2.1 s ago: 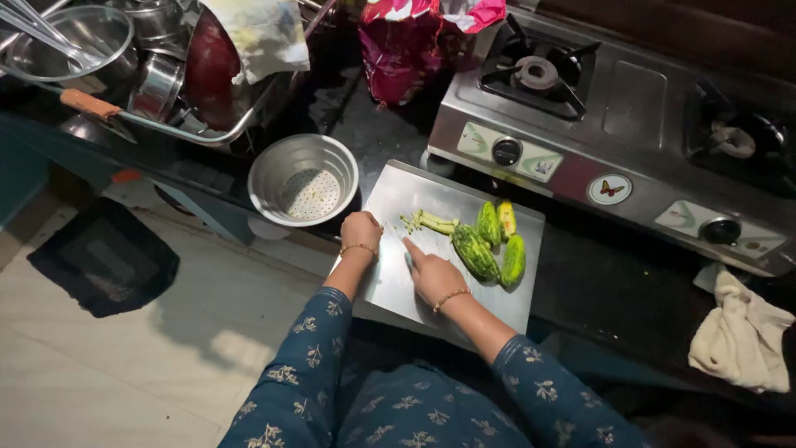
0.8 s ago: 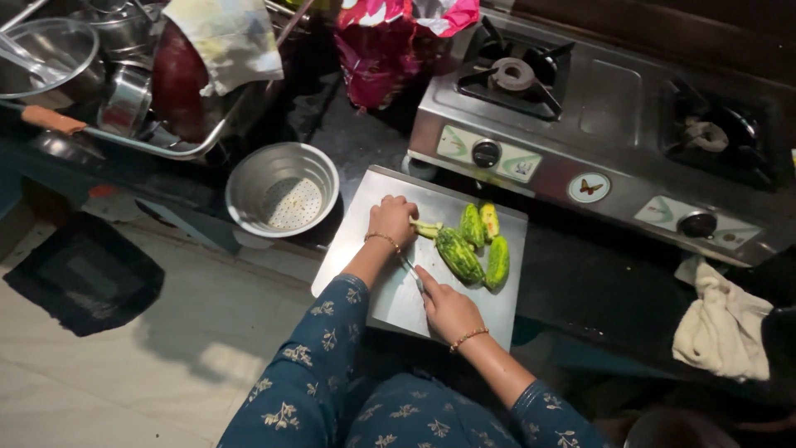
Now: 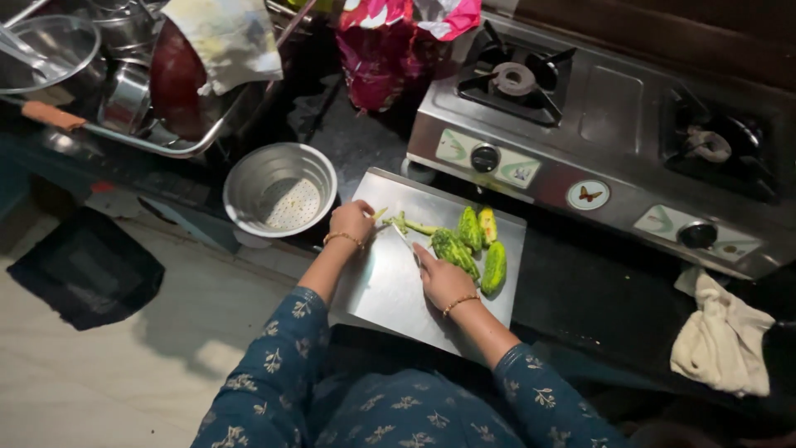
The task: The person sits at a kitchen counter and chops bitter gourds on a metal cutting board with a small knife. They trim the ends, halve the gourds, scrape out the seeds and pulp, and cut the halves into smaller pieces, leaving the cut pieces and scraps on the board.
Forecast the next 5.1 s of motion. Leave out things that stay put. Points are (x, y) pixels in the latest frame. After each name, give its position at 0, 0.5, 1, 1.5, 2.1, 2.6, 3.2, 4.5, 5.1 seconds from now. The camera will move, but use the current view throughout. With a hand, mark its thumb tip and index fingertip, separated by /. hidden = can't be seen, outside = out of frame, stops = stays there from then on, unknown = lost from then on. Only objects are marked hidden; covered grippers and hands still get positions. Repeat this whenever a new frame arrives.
small knife with blue and white handle: (409, 245) (392, 247) (390, 242) (387, 247) (396, 247) (382, 240) (393, 249) (381, 240) (390, 248)
right hand: (423, 270)/(415, 244) (405, 276)/(398, 248) (399, 264)/(393, 239) (400, 272)/(391, 246) (407, 270)/(401, 244) (390, 261)/(384, 239) (406, 272)/(398, 249) (389, 260)/(383, 238) (401, 271)/(396, 248)

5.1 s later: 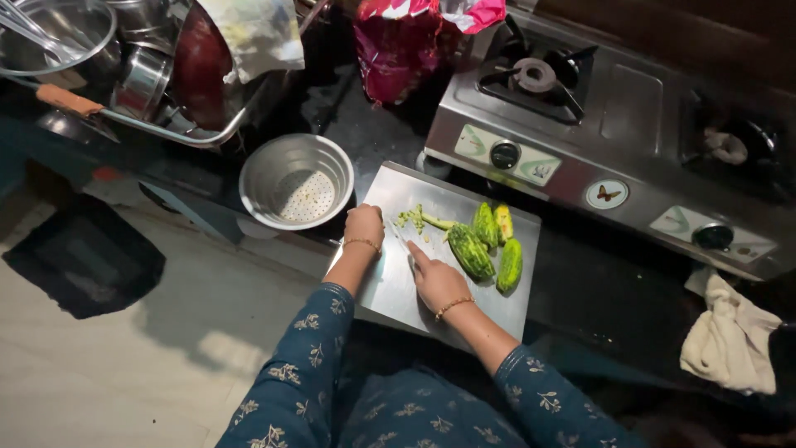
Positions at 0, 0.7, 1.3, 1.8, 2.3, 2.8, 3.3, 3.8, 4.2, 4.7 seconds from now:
small knife with blue and white handle: (404, 244) (408, 242) (390, 234) (401, 243) (388, 231) (397, 241) (388, 237) (394, 243) (383, 231) (414, 237)
right hand: (416, 267)/(410, 243) (420, 266)/(410, 238) (395, 249)/(390, 231) (414, 264)/(404, 238) (395, 253)/(390, 230) (409, 264)/(401, 240) (395, 254)/(389, 233) (406, 265)/(399, 242) (390, 247)/(385, 226) (423, 260)/(417, 232)

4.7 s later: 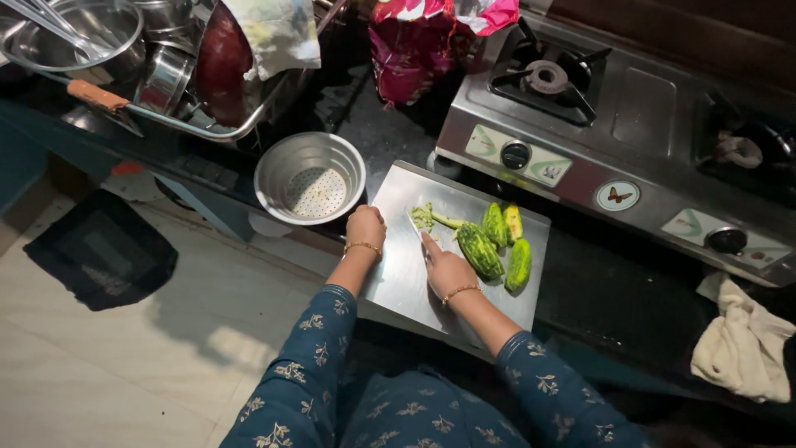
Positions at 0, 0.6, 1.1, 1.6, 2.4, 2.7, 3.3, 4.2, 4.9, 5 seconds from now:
small knife with blue and white handle: (420, 236) (391, 232) (419, 237) (394, 237) (438, 232) (468, 246) (511, 255) (446, 235) (431, 247) (432, 248)
large dark green bitter gourd: (479, 251) (479, 251) (479, 251) (479, 251) (479, 251) (479, 251) (479, 251) (489, 239) stops
pale green gourd strip: (446, 221) (446, 221) (446, 221) (446, 221) (446, 221) (446, 221) (463, 211) (407, 218) (416, 227) (416, 225)
left hand: (382, 227)/(381, 225) (381, 225)/(381, 223) (381, 225)/(381, 225) (384, 224)/(382, 222) (382, 223)/(381, 223) (396, 229)/(393, 216) (454, 209)/(457, 194) (398, 217)/(392, 201) (409, 231)/(414, 227) (408, 228)/(413, 225)
right hand: (428, 260)/(423, 232) (396, 250)/(392, 231) (428, 259)/(423, 232) (404, 259)/(399, 235) (445, 253)/(440, 230) (472, 269)/(472, 242) (515, 281)/(518, 254) (455, 254)/(453, 240) (445, 273)/(439, 247) (442, 272)/(437, 246)

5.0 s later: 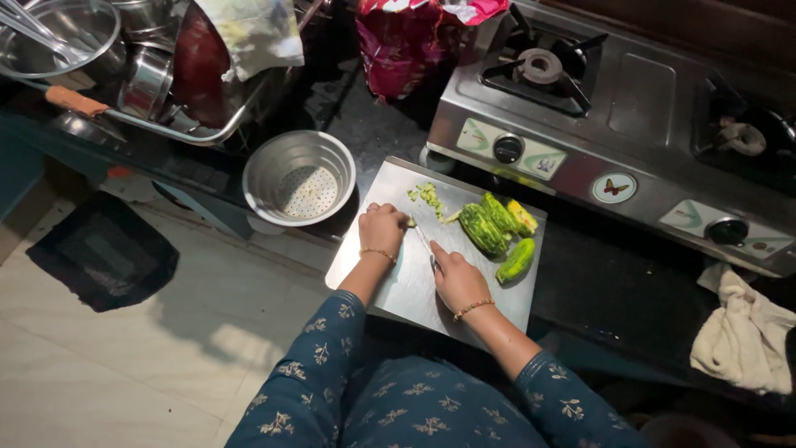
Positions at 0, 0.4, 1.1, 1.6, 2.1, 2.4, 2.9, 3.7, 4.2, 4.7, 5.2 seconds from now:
small knife with blue and white handle: (427, 244) (421, 234) (424, 240) (416, 234) (419, 235) (416, 236) (404, 223) (402, 225) (412, 234) (397, 225) (416, 234)
pale green gourd strip: (408, 221) (407, 215) (401, 217) (402, 217) (400, 216) hidden hidden hidden (394, 219) stops
left hand: (404, 225)/(408, 221) (404, 216)/(406, 217) (400, 217)/(399, 214) (396, 214)/(399, 215) (396, 216)/(394, 214) (392, 213)/(395, 213) (394, 216)/(396, 213) (391, 219)/(392, 218) stops
right hand: (438, 268)/(432, 242) (430, 257)/(425, 231) (438, 264)/(429, 240) (428, 248)/(419, 228) (434, 253)/(425, 233) (431, 255)/(421, 235) (410, 235)/(406, 223) (411, 241)/(403, 223) (427, 256)/(415, 232) (407, 240)/(399, 222) (431, 255)/(421, 230)

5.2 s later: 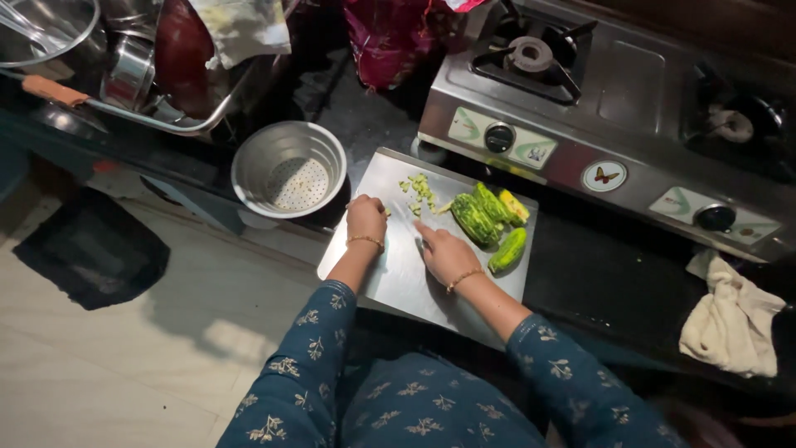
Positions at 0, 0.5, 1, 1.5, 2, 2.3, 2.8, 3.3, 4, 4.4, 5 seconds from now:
small knife with blue and white handle: (410, 225) (394, 222) (409, 221) (398, 231) (391, 220) (419, 222) (401, 233) (390, 224) (398, 227) (397, 237) (395, 231)
right hand: (427, 246)/(415, 222) (404, 242)/(397, 220) (424, 245)/(414, 220) (412, 251)/(402, 227) (402, 243)/(397, 225) (434, 247)/(425, 220) (417, 258)/(407, 233) (402, 242)/(393, 221) (411, 250)/(402, 226) (412, 260)/(401, 234) (409, 258)/(398, 229)

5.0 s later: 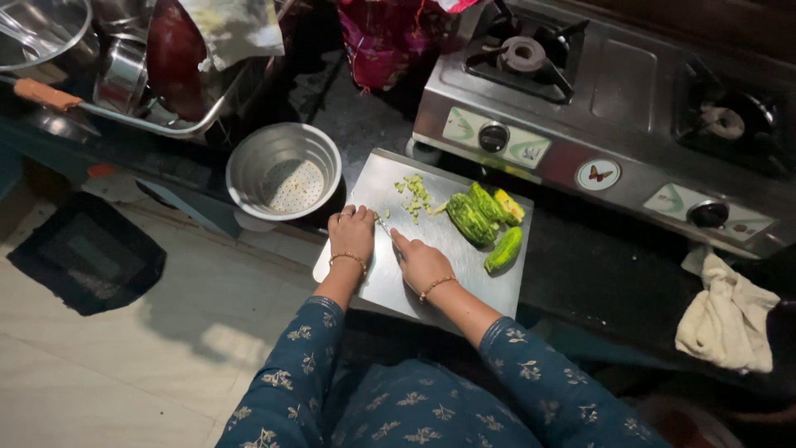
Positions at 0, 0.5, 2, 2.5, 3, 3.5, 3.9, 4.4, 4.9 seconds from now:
small knife with blue and white handle: (389, 233) (402, 229) (389, 234) (384, 232) (434, 208) (485, 208) (516, 208) (527, 228) (445, 243)
large dark green bitter gourd: (470, 219) (470, 219) (470, 219) (470, 219) (470, 219) (470, 219) (485, 233) (450, 202) (399, 216)
left hand: (369, 221)/(371, 212) (369, 223)/(371, 222) (369, 221)/(371, 221) (367, 220)/(368, 223) (416, 226)/(399, 216) (426, 189)/(431, 183) (470, 226)/(485, 217) (452, 218)/(445, 191) (393, 214)/(387, 196)
right hand: (404, 259)/(392, 230) (412, 248)/(401, 226) (407, 253)/(393, 231) (400, 253)/(389, 234) (442, 231)/(439, 206) (490, 230)/(492, 205) (517, 235)/(521, 212) (525, 256)/(530, 231) (454, 263)/(453, 241)

